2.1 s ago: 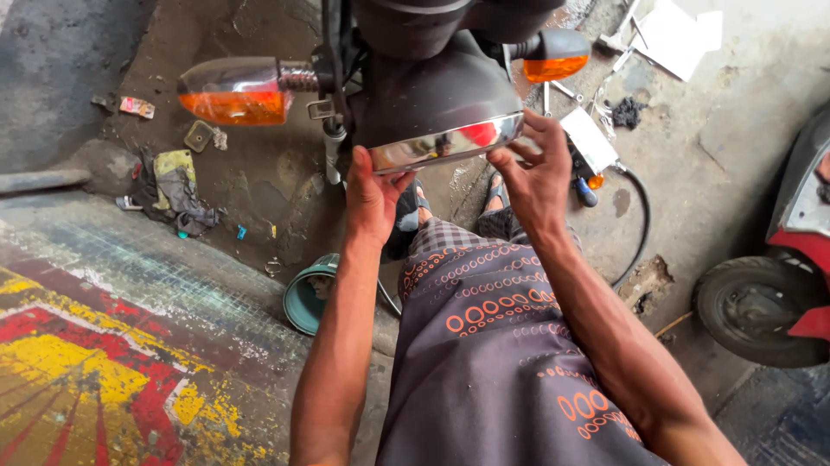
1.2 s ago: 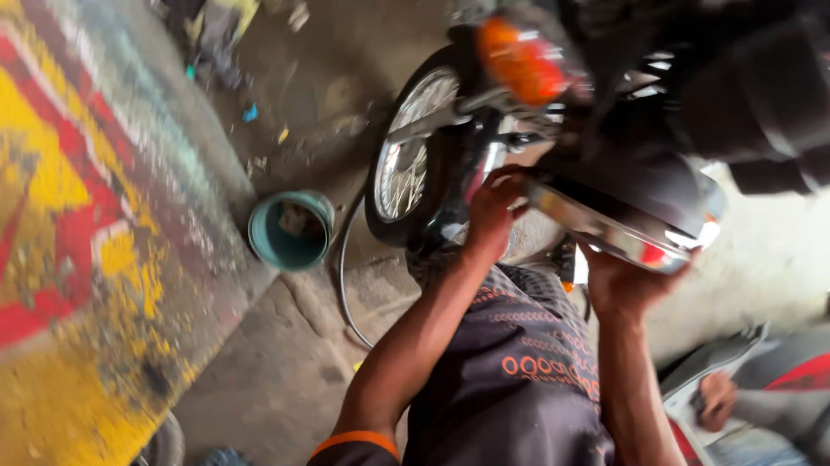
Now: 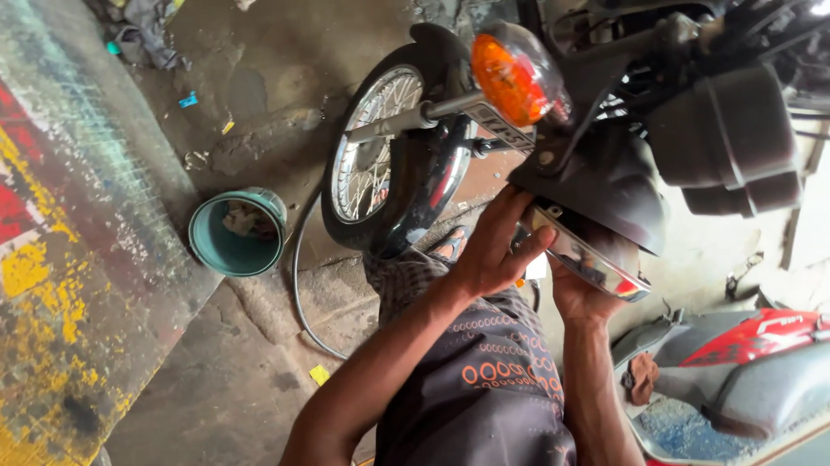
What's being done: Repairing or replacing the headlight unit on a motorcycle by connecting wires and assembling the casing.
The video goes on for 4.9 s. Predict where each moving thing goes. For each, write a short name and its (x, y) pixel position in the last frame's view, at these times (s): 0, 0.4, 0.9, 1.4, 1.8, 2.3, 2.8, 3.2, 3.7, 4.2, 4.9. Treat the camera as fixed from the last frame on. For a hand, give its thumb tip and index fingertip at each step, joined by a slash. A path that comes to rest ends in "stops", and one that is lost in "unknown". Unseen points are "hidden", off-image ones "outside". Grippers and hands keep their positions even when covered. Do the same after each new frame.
chrome-rimmed headlight unit: (587, 251) (581, 263) (566, 243) (546, 231) (537, 223) (514, 218) (521, 221) (520, 226) (525, 201) (531, 197) (533, 207)
left hand: (552, 232)/(547, 183) (570, 221)/(560, 186) (563, 212)/(559, 162) (533, 198)/(517, 176) (518, 205)/(519, 193) (499, 181)/(487, 170) (486, 178)/(479, 169) (486, 188)/(481, 182) (507, 200)/(470, 148) (510, 177)/(484, 136) (484, 163)/(482, 144)
right hand: (635, 246)/(608, 212) (618, 238)/(591, 206) (609, 235)/(576, 211) (596, 231)/(571, 209) (581, 233)/(577, 225) (591, 233)/(568, 215) (587, 238)/(565, 223) (586, 236)/(560, 218) (589, 222)/(562, 194) (604, 232)/(570, 197) (608, 246)/(588, 201)

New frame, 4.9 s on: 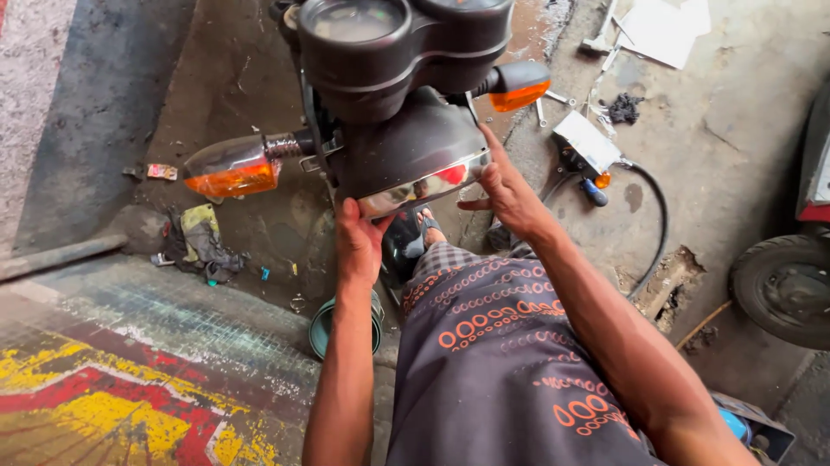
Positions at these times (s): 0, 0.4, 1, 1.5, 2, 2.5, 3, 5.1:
chrome-rimmed headlight unit: (423, 186) (415, 184) (408, 188) (407, 190) (397, 180) (401, 170) (410, 179) (454, 209)
left hand: (343, 203)/(358, 173) (332, 206)/(365, 174) (325, 196)/(362, 168) (322, 195)/(363, 170) (314, 191)/(363, 157) (316, 183)/(356, 151) (337, 200)/(362, 169) (438, 214)/(397, 183)
right hand: (494, 169)/(482, 126) (479, 169)/(478, 130) (450, 193)/(457, 110) (456, 194)/(448, 107) (442, 182)/(451, 100) (450, 170)/(448, 94) (442, 181)/(443, 115) (486, 248)/(511, 183)

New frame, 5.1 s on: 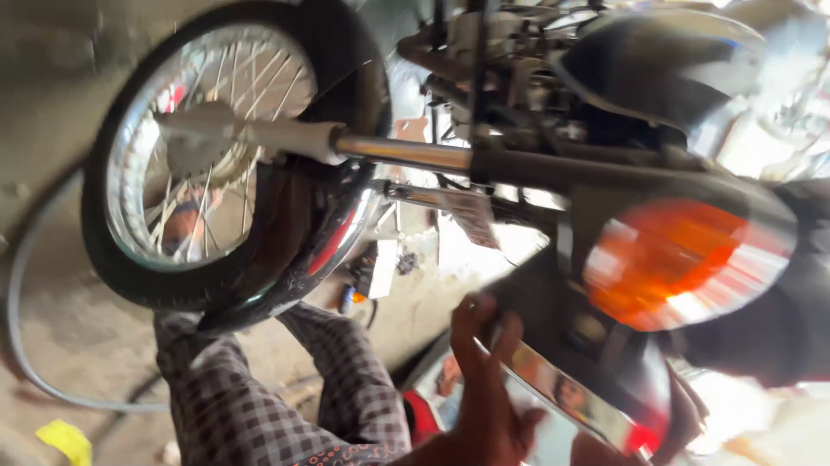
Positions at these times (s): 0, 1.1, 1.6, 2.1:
right hand: outside/(633, 414) (603, 351)/(655, 325) unknown

